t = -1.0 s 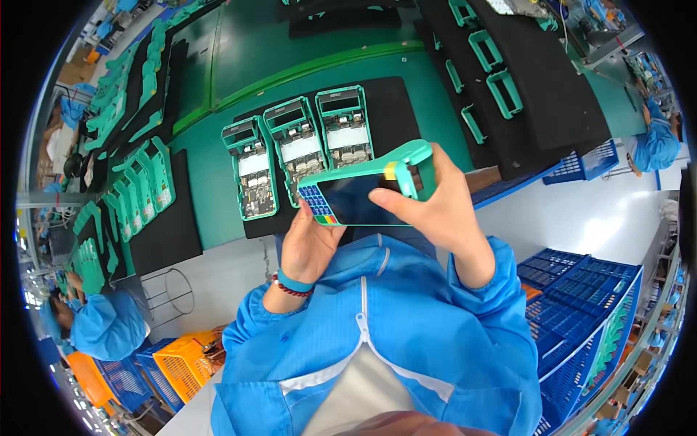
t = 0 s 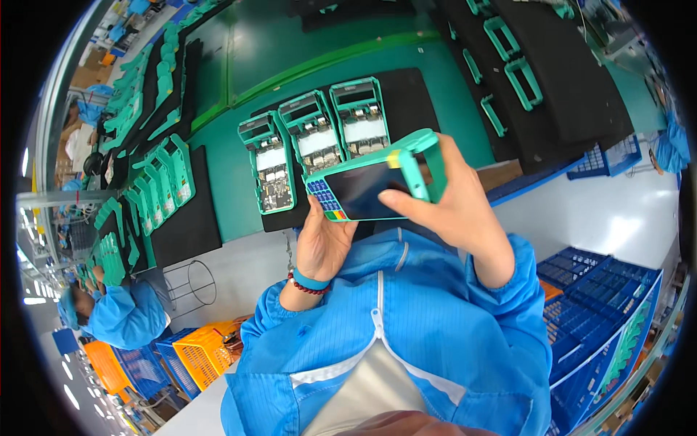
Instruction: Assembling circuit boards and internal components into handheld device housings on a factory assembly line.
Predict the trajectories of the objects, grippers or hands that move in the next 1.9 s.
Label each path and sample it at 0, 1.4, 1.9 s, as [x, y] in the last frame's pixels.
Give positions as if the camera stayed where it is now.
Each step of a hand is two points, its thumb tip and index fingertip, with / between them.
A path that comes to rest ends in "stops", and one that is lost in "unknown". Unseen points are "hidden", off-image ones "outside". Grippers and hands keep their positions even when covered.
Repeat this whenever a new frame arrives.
green handheld terminal with keypad: [372, 181] [391, 109] [238, 65]
black foam tray of green device housings: [340, 146] [318, 158] [240, 129]
left hand: [309, 200]/[332, 182] [264, 206]/[265, 172] [245, 183]/[241, 169]
right hand: [391, 194]/[424, 137] [432, 141]/[434, 107] [313, 87]/[316, 77]

